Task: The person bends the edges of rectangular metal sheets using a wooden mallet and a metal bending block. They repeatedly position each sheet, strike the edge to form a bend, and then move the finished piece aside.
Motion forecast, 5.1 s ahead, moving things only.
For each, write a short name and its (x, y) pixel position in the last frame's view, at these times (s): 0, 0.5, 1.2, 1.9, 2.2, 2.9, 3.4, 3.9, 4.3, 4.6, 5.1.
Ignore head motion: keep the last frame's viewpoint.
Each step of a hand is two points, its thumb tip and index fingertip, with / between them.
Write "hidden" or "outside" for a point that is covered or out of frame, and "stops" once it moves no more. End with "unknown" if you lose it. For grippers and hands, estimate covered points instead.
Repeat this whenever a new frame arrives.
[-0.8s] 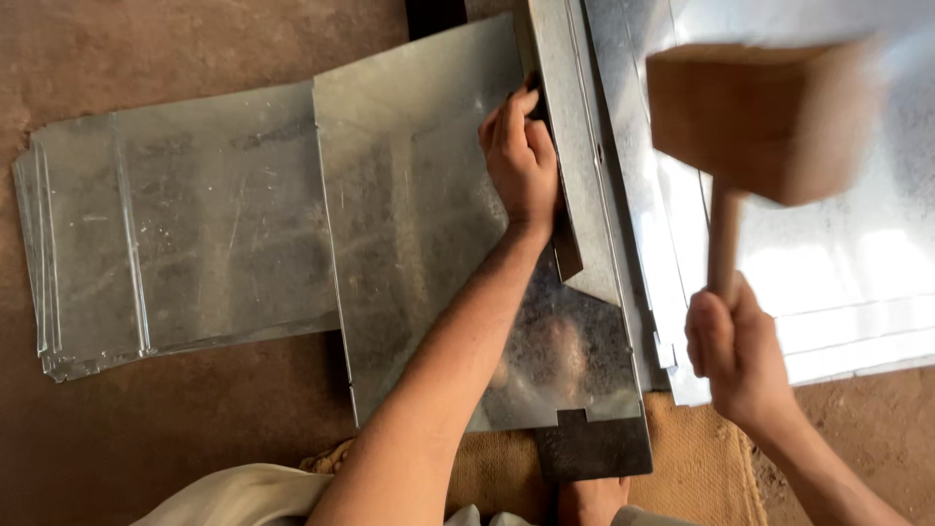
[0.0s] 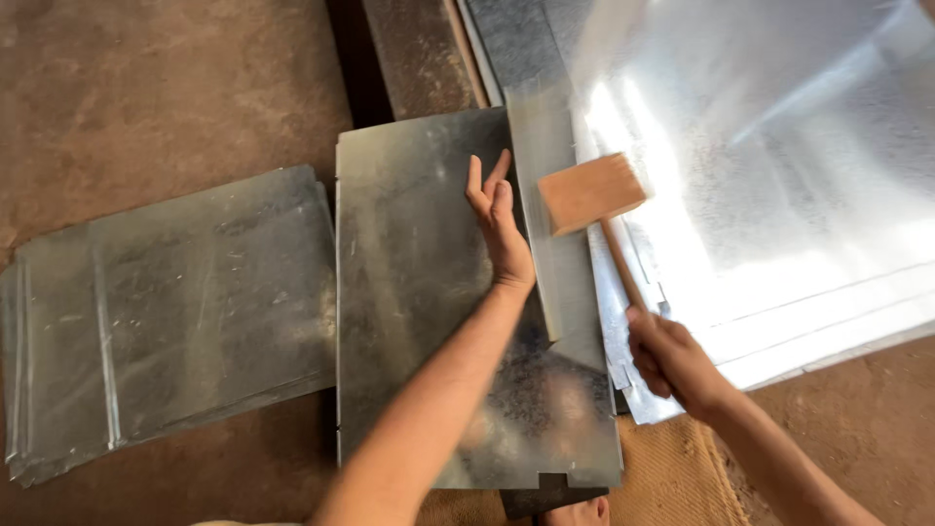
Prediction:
wooden mallet: (602, 219) (620, 287) (620, 287) (620, 287) (617, 288) (615, 357) stops
angled metal bending block: (555, 219) (553, 231) (636, 222) (502, 305) (345, 353) (353, 265) (578, 223) (638, 278) (628, 247) (601, 217) (572, 216)
notched metal sheet: (453, 300) (471, 303) (304, 260) (206, 277) stops
notched metal sheet: (767, 161) (767, 161) (767, 161) (767, 161) (767, 161) (767, 161) (767, 161) (767, 161) (864, 175) (925, 172) (696, 257)
left hand: (503, 189)/(485, 158) (342, 292)/(315, 269) (182, 366)/(213, 358) (268, 374)/(271, 334) (338, 354)/(313, 317) (358, 258)/(343, 193) (579, 194)/(579, 172) (632, 255)/(626, 230) (635, 237)/(605, 203) (612, 197)/(595, 168) (577, 206)/(578, 184)
right hand: (648, 304)/(652, 347) (661, 345)/(668, 340) (641, 280)/(651, 259) (572, 377)/(554, 358) (590, 349)/(618, 334) (698, 317)/(684, 326) (707, 307)/(687, 314) (716, 341)/(694, 339) (703, 303)/(686, 310) (749, 341)/(749, 359) (660, 495)/(644, 491)

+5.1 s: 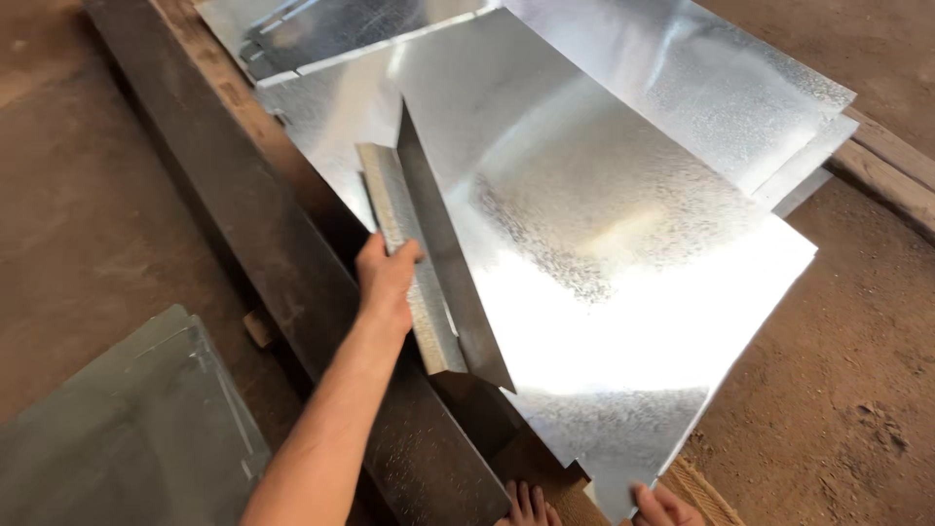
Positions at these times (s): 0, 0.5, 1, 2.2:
wooden mallet: (487, 377) (487, 377) (487, 377) (585, 330)
angled metal bending block: (431, 256) outside outside (392, 333)
notched metal sheet: (548, 248) (173, 398) (212, 427) (209, 480)
left hand: (414, 250)/(410, 229) outside outside (322, 265)/(318, 266)
right hand: (640, 483)/(628, 484) (490, 386)/(497, 401) (439, 380)/(458, 374) (634, 456)/(642, 436)

